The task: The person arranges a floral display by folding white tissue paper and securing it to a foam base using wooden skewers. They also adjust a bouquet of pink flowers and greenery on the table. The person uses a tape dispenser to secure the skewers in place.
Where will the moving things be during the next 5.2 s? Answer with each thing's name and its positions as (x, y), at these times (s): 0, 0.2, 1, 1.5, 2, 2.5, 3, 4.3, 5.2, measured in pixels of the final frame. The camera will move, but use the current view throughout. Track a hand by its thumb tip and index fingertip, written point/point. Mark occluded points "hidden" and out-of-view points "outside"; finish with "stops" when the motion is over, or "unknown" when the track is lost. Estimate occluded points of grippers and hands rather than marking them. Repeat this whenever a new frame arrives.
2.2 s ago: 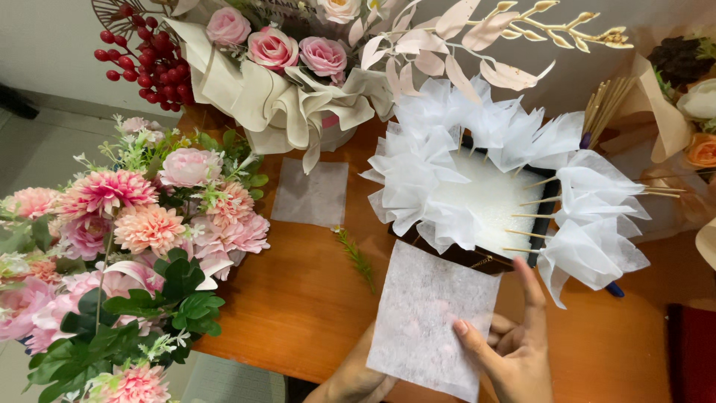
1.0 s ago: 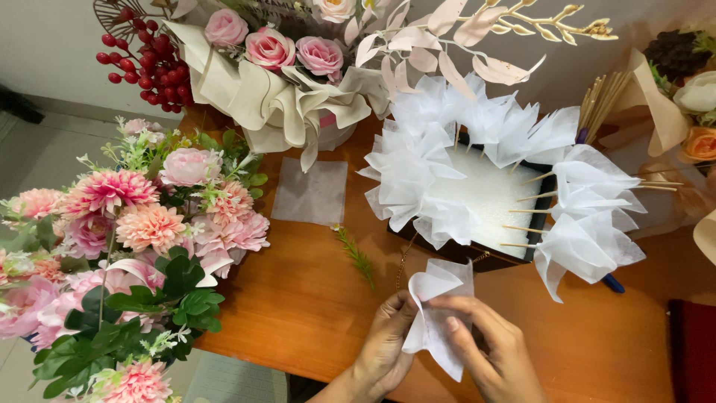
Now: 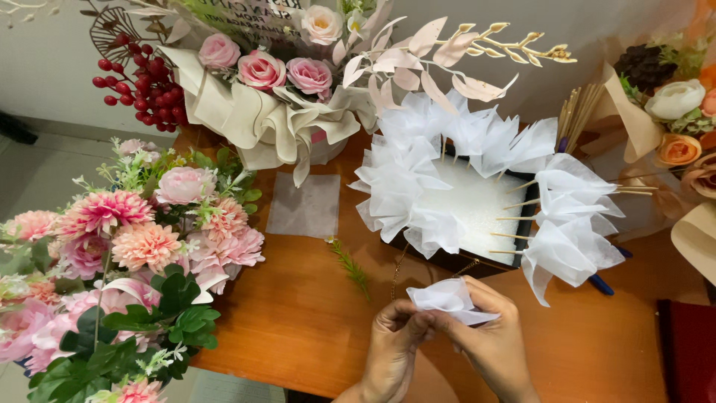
white tissue paper sheet: (450, 300) (453, 300) (443, 258) (442, 256) (454, 238) (437, 238) (420, 248) (426, 229) (459, 241)
black box with foam and tissue ruffles: (470, 205) (470, 205) (470, 205) (470, 205) (473, 198) (455, 200) (443, 206) (458, 195) (458, 195)
wooden skewer: hidden hidden hidden hidden hidden hidden hidden (603, 178) (455, 301)
left hand: (424, 317)/(420, 316) (440, 320)/(433, 318) (450, 284)/(442, 288) (450, 276)/(447, 273) (434, 254)/(439, 248) (415, 251)/(416, 249) (395, 263)/(398, 254) (419, 245)/(410, 245) (456, 267)/(452, 271)
right hand: (424, 311)/(432, 313) (430, 306)/(439, 310) (459, 281)/(472, 275) (464, 284)/(466, 272) (482, 264)/(494, 236) (484, 262)/(485, 244) (505, 245)/(509, 234) (631, 202)/(632, 194) (456, 293)/(468, 283)

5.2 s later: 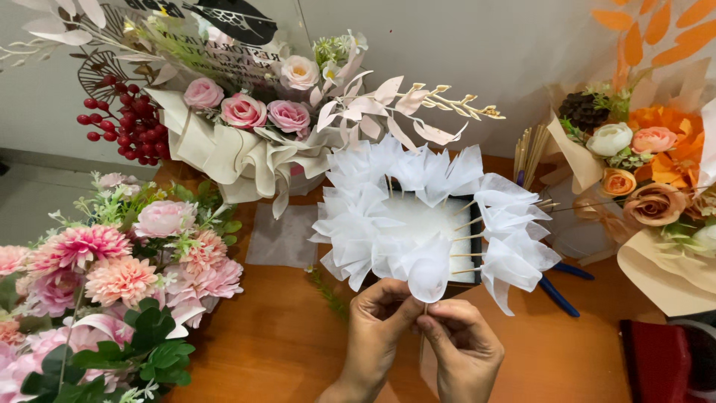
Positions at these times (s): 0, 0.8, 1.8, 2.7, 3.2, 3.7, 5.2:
white tissue paper sheet: (425, 272) (427, 273) (442, 298) (458, 291) (438, 288) (435, 281) (453, 287)
wooden skewer: (423, 330) (425, 321) (415, 338) (432, 355) (424, 353) (423, 344) (437, 348)
left hand: (422, 297)/(419, 301) (424, 297)/(422, 300) (427, 306)/(430, 297) (440, 321)/(440, 316) (423, 320)/(422, 311) (420, 311)/(420, 304) (436, 314)/(437, 308)
right hand: (423, 322)/(434, 312) (430, 312)/(434, 306) (426, 319)/(442, 296) (486, 276)/(469, 260) (668, 378)/(650, 368) outside outside

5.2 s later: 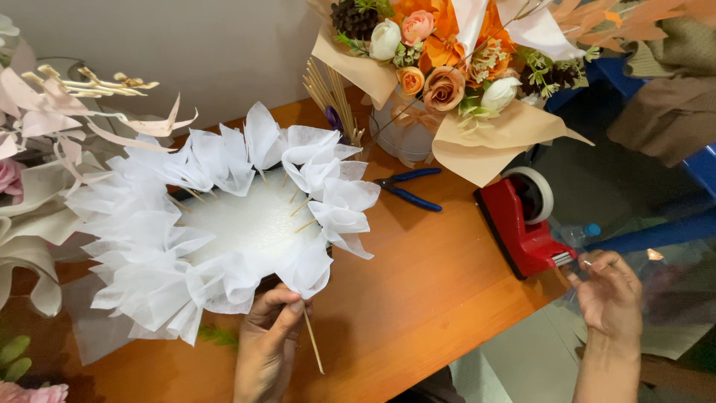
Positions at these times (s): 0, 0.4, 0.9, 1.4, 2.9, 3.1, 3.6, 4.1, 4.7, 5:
white tissue paper sheet: (304, 269) (304, 270) (302, 269) (300, 268) (286, 287) (281, 289) (276, 296) (276, 310) (268, 295) (272, 293)
wooden skewer: (313, 339) (315, 341) (313, 342) (311, 340) (297, 390) (292, 398) (292, 387) (283, 394) (270, 371) (277, 372)
strip of clear tape: (577, 260) (572, 265) (569, 261) (568, 264) (287, 344) (279, 345) (284, 344) hidden hidden hidden
left hand: (299, 306)/(296, 301) (300, 305)/(297, 302) (297, 308)/(294, 303) (295, 305)/(292, 301) (293, 333)/(293, 322) (288, 335)/(288, 326) (281, 344)/(278, 337) (272, 360)/(271, 358) (257, 346)/(259, 339) (266, 352)/(232, 329)
right hand: (596, 265)/(597, 274) (581, 270)/(588, 285) (574, 265)/(574, 267) (571, 268)/(571, 264) (296, 354)/(287, 353) (288, 354)/(279, 348) (286, 349)/(291, 340) (282, 338)/(297, 343) (274, 324)/(319, 341) (272, 326)/(311, 344)

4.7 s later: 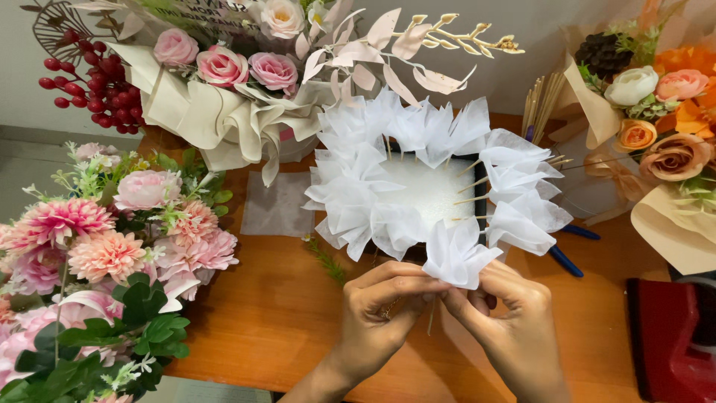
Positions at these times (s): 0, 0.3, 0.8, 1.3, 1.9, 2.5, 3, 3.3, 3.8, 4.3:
white tissue paper sheet: (458, 256) (461, 256) (456, 258) (450, 257) (450, 240) (450, 235) (438, 235) (449, 239) (462, 244) (464, 239)
wooden skewer: (432, 316) (437, 320) (435, 318) (433, 323) (437, 290) hidden hidden hidden hidden hidden
left hand: (430, 291)/(445, 286) (435, 300)/(420, 266) (430, 288)/(419, 268) (428, 287)/(422, 263) (437, 278)/(435, 268) (437, 271)/(436, 264) (431, 270)/(433, 260) (434, 273)/(440, 268) (443, 273)/(443, 271) (444, 271)/(445, 267)
right hand: (444, 282)/(480, 317) (445, 282)/(473, 316) (446, 285)/(463, 312) (440, 286)/(474, 324) (444, 269)/(470, 310) (441, 277)/(446, 279) (442, 265)/(444, 267) (445, 266)/(448, 272) (452, 266)/(460, 288) (449, 270)/(453, 272)

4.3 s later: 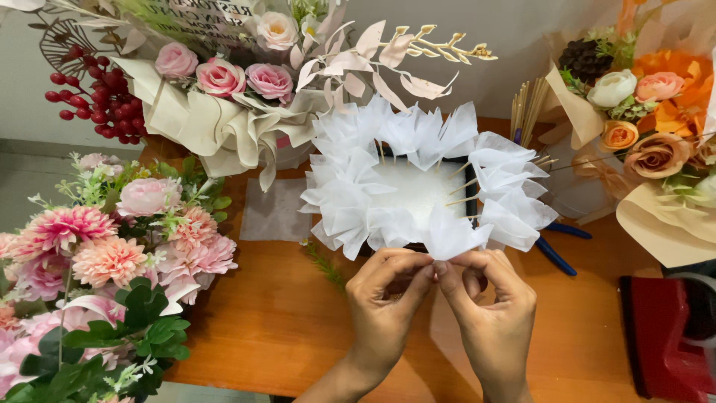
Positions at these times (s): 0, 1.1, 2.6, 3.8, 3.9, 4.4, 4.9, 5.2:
white tissue paper sheet: (451, 235) (448, 238) (411, 223) (444, 226) (447, 229) (423, 242) (426, 216) (428, 215)
wooden skewer: hidden (418, 302) hidden (406, 293) (407, 295) (413, 304) hidden hidden
left hand: (432, 267)/(433, 262) (423, 273)/(428, 269) (424, 261)/(422, 259) (417, 263)/(419, 258) (418, 264)/(420, 260) (420, 274)/(425, 268) (420, 266)/(420, 258) (423, 263)/(425, 247)
right hand: (438, 266)/(442, 268) (432, 266)/(441, 269) (424, 248)/(429, 254) (428, 258)/(424, 253) (429, 260)/(426, 253) (424, 262)/(423, 255) (418, 252)/(434, 264) (423, 251)/(432, 259)

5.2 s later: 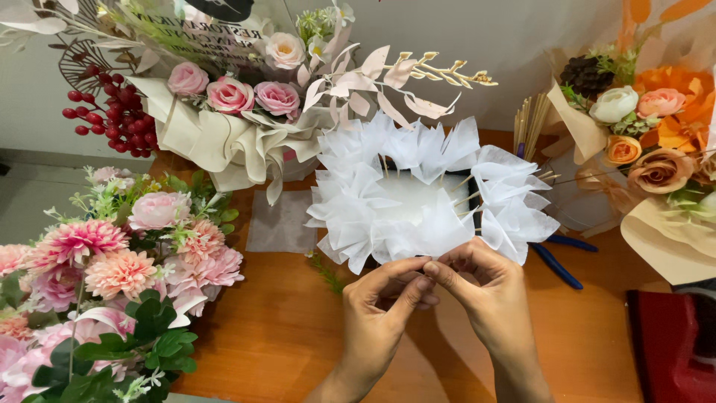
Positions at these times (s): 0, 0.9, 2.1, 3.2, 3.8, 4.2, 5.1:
white tissue paper sheet: (433, 231) (464, 245) (423, 236) (435, 246) (390, 232) (394, 228) (422, 226)
left hand: (428, 279)/(430, 263) (431, 286)/(418, 263) (421, 291)/(414, 270) (412, 287)/(401, 260) (412, 289)/(410, 265) (412, 289)/(402, 281) (411, 289)/(415, 261)
right hand: (428, 265)/(437, 273) (428, 273)/(435, 276) (417, 273)/(425, 283) (421, 269)/(416, 269) (413, 260)/(417, 281) (415, 271)/(413, 273) (416, 271)/(416, 271)

